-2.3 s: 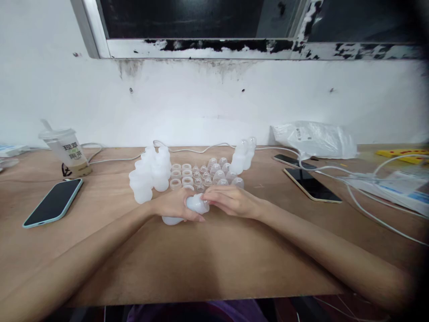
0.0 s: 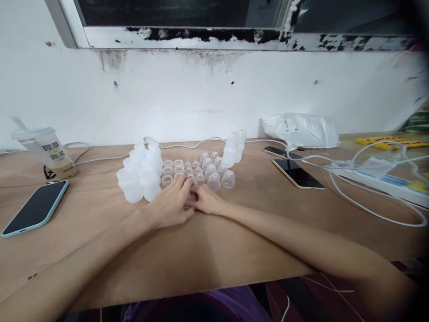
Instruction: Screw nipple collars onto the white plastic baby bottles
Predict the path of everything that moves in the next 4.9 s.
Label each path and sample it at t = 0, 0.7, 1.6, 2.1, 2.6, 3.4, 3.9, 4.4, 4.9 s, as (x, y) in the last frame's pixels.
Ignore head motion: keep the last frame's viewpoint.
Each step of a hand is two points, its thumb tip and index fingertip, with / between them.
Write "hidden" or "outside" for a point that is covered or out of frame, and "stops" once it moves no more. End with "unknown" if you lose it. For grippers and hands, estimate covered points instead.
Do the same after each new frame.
white plastic baby bottle: (237, 152) (237, 152) (237, 152) (237, 152) (237, 152) (237, 152) (236, 142) (235, 130) (175, 201)
clear screw collar ring: (190, 202) (190, 204) (185, 208) hidden hidden hidden hidden hidden (167, 188)
clear screw collar ring: hidden hidden hidden hidden hidden hidden hidden (254, 129) (198, 200)
clear dome bottle cap: (242, 136) (242, 136) (242, 136) (242, 136) (242, 136) (242, 136) (252, 133) (266, 128) (208, 200)
clear silicone nipple: hidden (192, 195) (200, 192) (203, 186) (203, 184) (203, 183) (203, 183) (203, 183) hidden
left hand: (190, 205)/(194, 192) (193, 208)/(193, 199) (189, 213)/(187, 203) (177, 200)/(175, 197) (173, 193)/(180, 188) (174, 191)/(182, 184) (182, 195)/(186, 192) (189, 199)/(193, 184) (199, 209)/(199, 193)
right hand: (182, 203)/(189, 200) (193, 195)/(192, 200) (201, 191)/(203, 190) (204, 187)/(203, 182) (205, 188)/(201, 176) (200, 196)/(193, 184) (232, 143)/(233, 129) (243, 136)/(256, 117) (195, 210)/(203, 197)

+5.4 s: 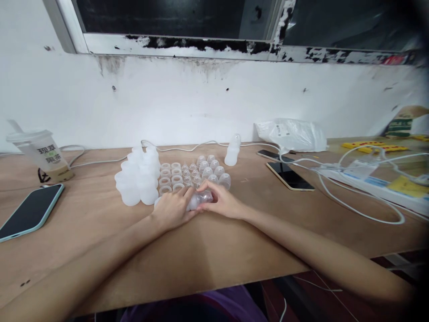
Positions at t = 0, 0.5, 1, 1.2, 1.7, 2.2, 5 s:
white plastic baby bottle: (174, 204) (176, 204) (175, 199) (177, 199) (177, 203) (168, 210) (128, 204)
clear screw collar ring: (194, 202) (192, 201) (190, 194) (191, 196) (193, 197) (191, 200) (186, 206)
clear dome bottle cap: (205, 198) (230, 174) (230, 190) stops
clear silicone nipple: hidden (201, 197) (198, 190) (200, 191) hidden hidden (192, 203)
left hand: (201, 207)/(192, 195) (203, 208)/(191, 197) (200, 202)/(189, 190) (198, 207)/(192, 189) (196, 203)/(192, 189) (192, 211)/(192, 194) (131, 212)/(106, 192)
right hand: (198, 207)/(199, 193) (229, 187)/(224, 173) (228, 195)/(231, 183) (220, 174)/(222, 167) (190, 191)/(197, 202) (195, 210)/(187, 195) (191, 206)/(188, 201)

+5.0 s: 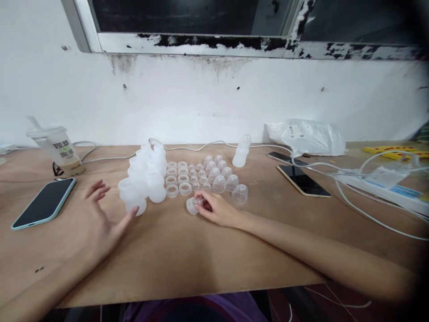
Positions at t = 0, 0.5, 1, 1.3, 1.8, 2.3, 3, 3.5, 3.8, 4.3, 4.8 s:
white plastic baby bottle: (240, 157) (240, 157) (240, 157) (240, 157) (242, 155) (196, 206) (175, 205) (184, 199) (188, 192) stops
clear screw collar ring: (193, 206) (190, 201) (191, 198) (190, 197) hidden hidden hidden hidden hidden hidden hidden
clear screw collar ring: hidden hidden hidden hidden hidden (214, 203) (192, 200) (205, 191) (208, 187) stops
clear dome bottle cap: (246, 140) (246, 140) (246, 140) (246, 140) (247, 138) (226, 204) (226, 196) (225, 199) stops
clear silicone nipple: (199, 202) (196, 190) (202, 193) stops
left hand: (139, 208)/(115, 188) (191, 205)/(186, 203) (186, 203)/(189, 198) (187, 203)/(190, 198) (194, 210)/(199, 206) (210, 211)/(215, 191) (190, 210)/(190, 190) (202, 202)/(200, 181) (207, 197)/(199, 173) (206, 197)/(202, 174) (205, 195)/(200, 169)
right hand: (198, 205)/(195, 200) (198, 191)/(195, 191) (202, 196)/(200, 191) (205, 187)/(203, 173) (240, 144)/(243, 137) (208, 218)/(213, 199) (220, 208)/(218, 191) (200, 198)/(199, 189) (204, 188)/(206, 181) (205, 197)/(204, 188) (213, 185)/(210, 175)

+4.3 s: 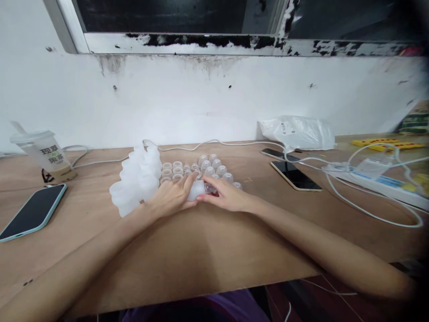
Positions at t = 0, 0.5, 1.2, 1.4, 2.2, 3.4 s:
white plastic baby bottle: (184, 193) (185, 191) (170, 219) (152, 221) (152, 204) (145, 204)
clear screw collar ring: (202, 188) (204, 187) (204, 195) (208, 192) (201, 207) hidden
clear silicone nipple: hidden hidden (212, 194) (217, 193) (206, 204) (207, 195)
left hand: (200, 198)/(196, 174) (199, 195)/(194, 170) (193, 216)/(188, 205) (167, 219)/(165, 206) (156, 202)/(163, 199) (169, 212)/(174, 206)
right hand: (198, 198)/(197, 189) (206, 186)/(203, 175) (218, 197)/(213, 198) (219, 201)/(211, 196) (206, 209)/(200, 203) (208, 199)/(202, 189)

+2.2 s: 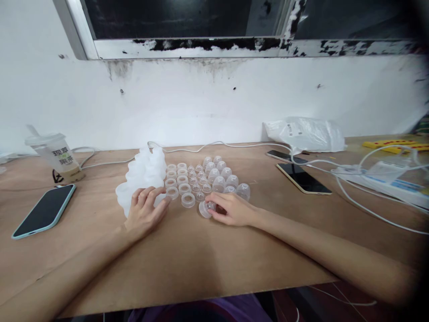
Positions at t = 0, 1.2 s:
clear silicone nipple: (210, 207) (211, 197)
left hand: (162, 203)/(168, 200) (174, 214)/(178, 208)
right hand: (211, 211)/(205, 205) (212, 202)/(207, 191)

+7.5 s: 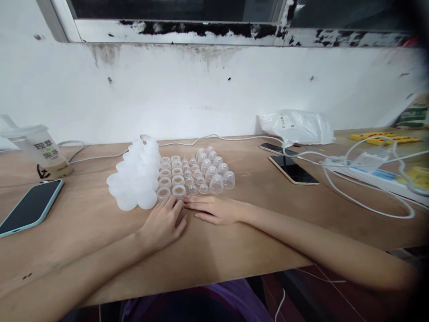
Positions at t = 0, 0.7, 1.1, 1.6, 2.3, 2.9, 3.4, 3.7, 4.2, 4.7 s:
clear silicone nipple: (192, 189) (192, 189) (192, 189) (192, 189) (192, 194) (194, 193) (202, 184) (200, 180) (193, 189) (188, 188)
left hand: (185, 215)/(184, 214) (184, 245)/(195, 209) (183, 237)/(196, 210) (179, 212)/(186, 205) (186, 202)/(189, 190) (188, 202)/(185, 194) (189, 196)/(187, 180) (189, 196)/(185, 183) (190, 199)/(188, 184) (188, 198)/(184, 184)
right hand: (198, 217)/(181, 207) (201, 216)/(186, 207) (202, 213)/(188, 206) (201, 200)/(192, 191) (193, 192)/(192, 193) (193, 197)/(190, 189) (200, 187)/(197, 177) (202, 185)/(196, 174) (198, 193)/(192, 191) (195, 200)/(185, 196)

